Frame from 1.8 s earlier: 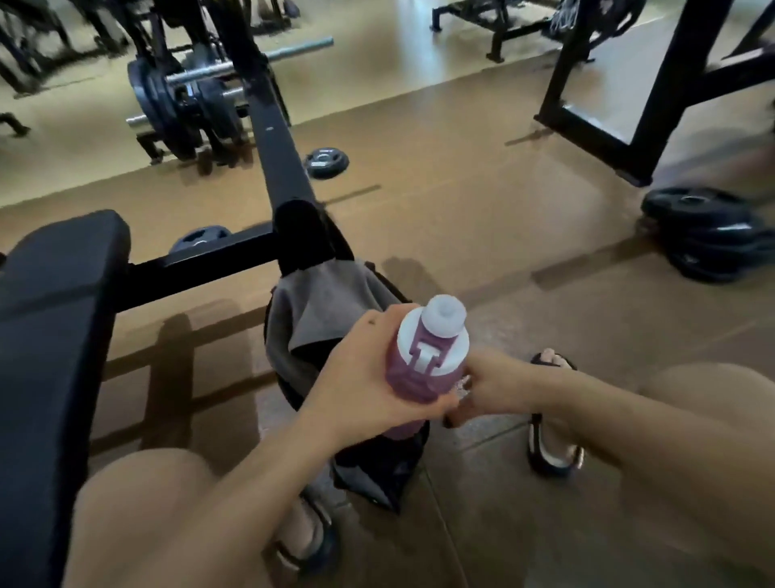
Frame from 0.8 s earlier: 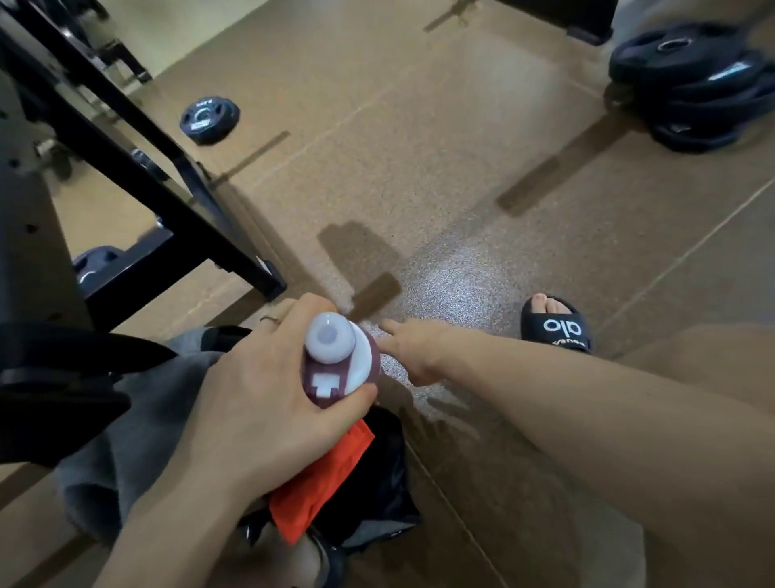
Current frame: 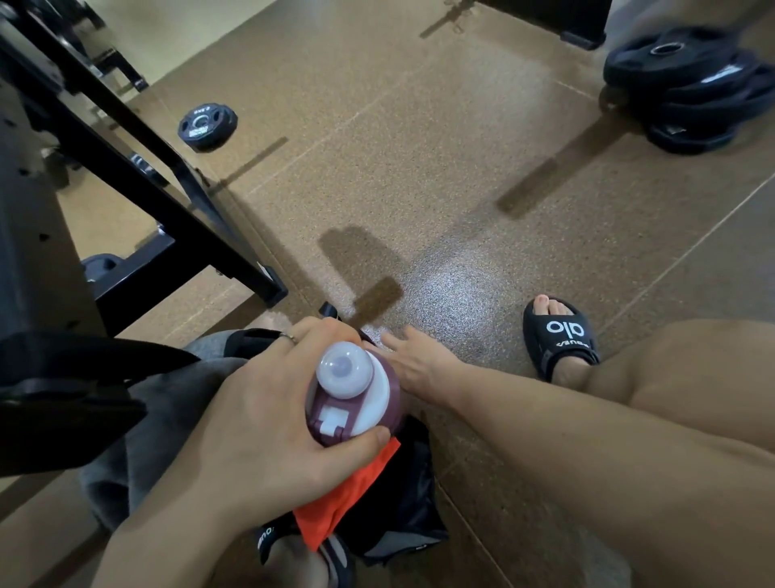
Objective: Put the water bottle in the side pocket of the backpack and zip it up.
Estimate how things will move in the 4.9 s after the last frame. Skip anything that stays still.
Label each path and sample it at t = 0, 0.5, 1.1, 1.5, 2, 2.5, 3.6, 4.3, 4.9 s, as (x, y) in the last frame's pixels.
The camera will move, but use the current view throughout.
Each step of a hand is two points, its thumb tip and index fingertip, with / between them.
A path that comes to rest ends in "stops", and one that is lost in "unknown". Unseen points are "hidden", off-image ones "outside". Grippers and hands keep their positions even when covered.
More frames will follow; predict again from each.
purple water bottle with white lid: (354, 398) (362, 398) (515, 517) (511, 510) (491, 483) (482, 459) (481, 434) (423, 481) (423, 481)
gray and black backpack: (260, 436) (256, 434) (370, 505) outside outside outside (334, 548) outside (266, 482)
left hand: (390, 441)/(361, 369) (391, 440)/(367, 367) (477, 562)/(497, 485) (482, 538)/(487, 458) (471, 507)/(447, 410) (457, 482)/(447, 437) (430, 452)/(437, 439) (472, 536)/(483, 497) (430, 455)/(426, 409)
right hand: (383, 368)/(359, 354) (409, 357)/(404, 352) (519, 393)/(487, 378) (531, 412)/(499, 397) (543, 412)/(510, 403) (534, 414)/(511, 416) (531, 419)/(510, 413) (515, 393)/(489, 380) (464, 412)/(458, 365)

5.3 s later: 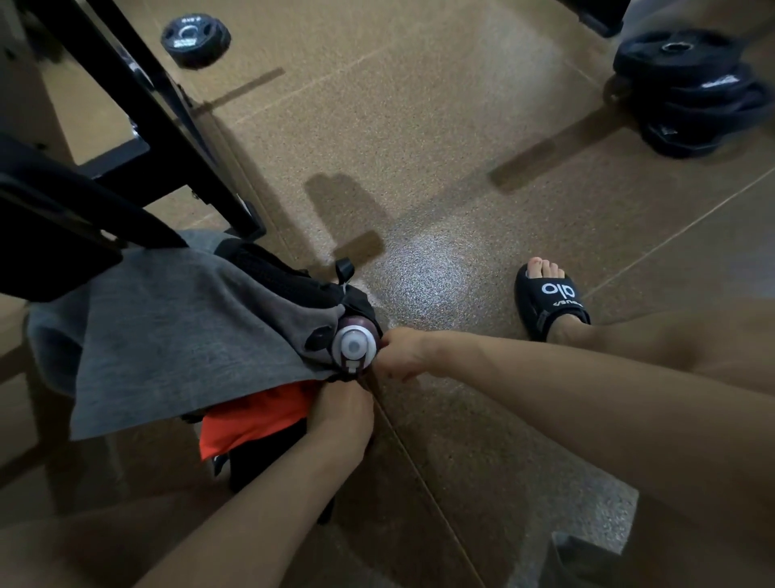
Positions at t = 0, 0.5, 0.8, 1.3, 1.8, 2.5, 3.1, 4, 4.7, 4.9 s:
gray and black backpack: (224, 352) (249, 361) (266, 372) (257, 400) (253, 392) (255, 402) (255, 392) (268, 418) (229, 453) (233, 445)
left hand: (353, 402)/(351, 402) (396, 423)/(382, 423) (404, 463)/(392, 461) (369, 514)/(364, 499) (331, 520)/(350, 473) (322, 457)/(323, 416) (352, 442)/(349, 425) (207, 444)/(210, 477) (2, 473)/(28, 461) (32, 498)/(63, 496)
right hand: (374, 369)/(378, 368) (412, 434)/(394, 401) (419, 429)/(395, 414) (398, 448)/(396, 439) (370, 423)/(363, 416) (373, 439)/(388, 447) (397, 450)/(396, 456) (391, 390)/(396, 379) (319, 367)/(321, 354) (325, 356)/(322, 343)

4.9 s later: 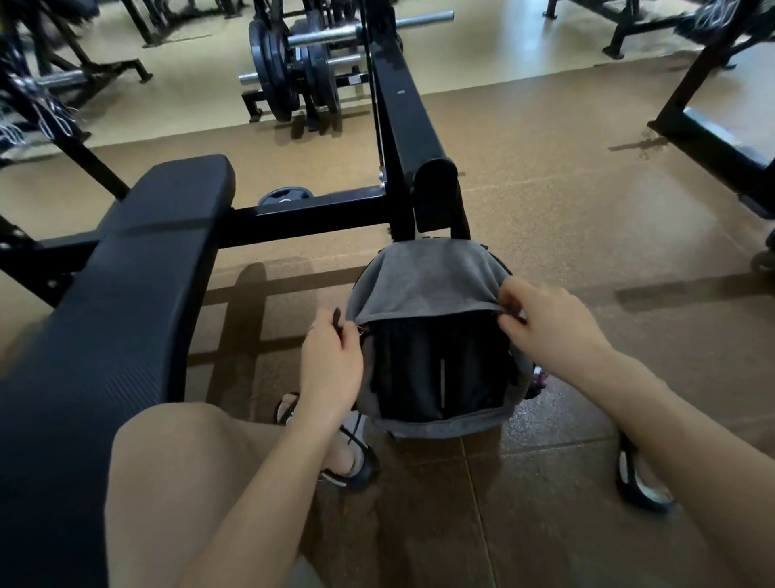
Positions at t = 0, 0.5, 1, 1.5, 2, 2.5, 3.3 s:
gray and black backpack: (438, 339) (413, 322) (416, 334) (411, 332) (397, 329) (421, 325) (435, 328)
left hand: (345, 319)/(351, 327) (343, 323)/(343, 331) (349, 330)/(350, 350) (345, 332)/(347, 352) (304, 323)/(303, 337) (329, 370)/(326, 377) (332, 388)/(320, 390)
right hand: (504, 315)/(507, 306) (366, 308)/(368, 309) (361, 299)/(362, 300) (350, 292)/(368, 306) (344, 284)/(364, 297) (334, 361)/(324, 339) (345, 341)/(345, 339)

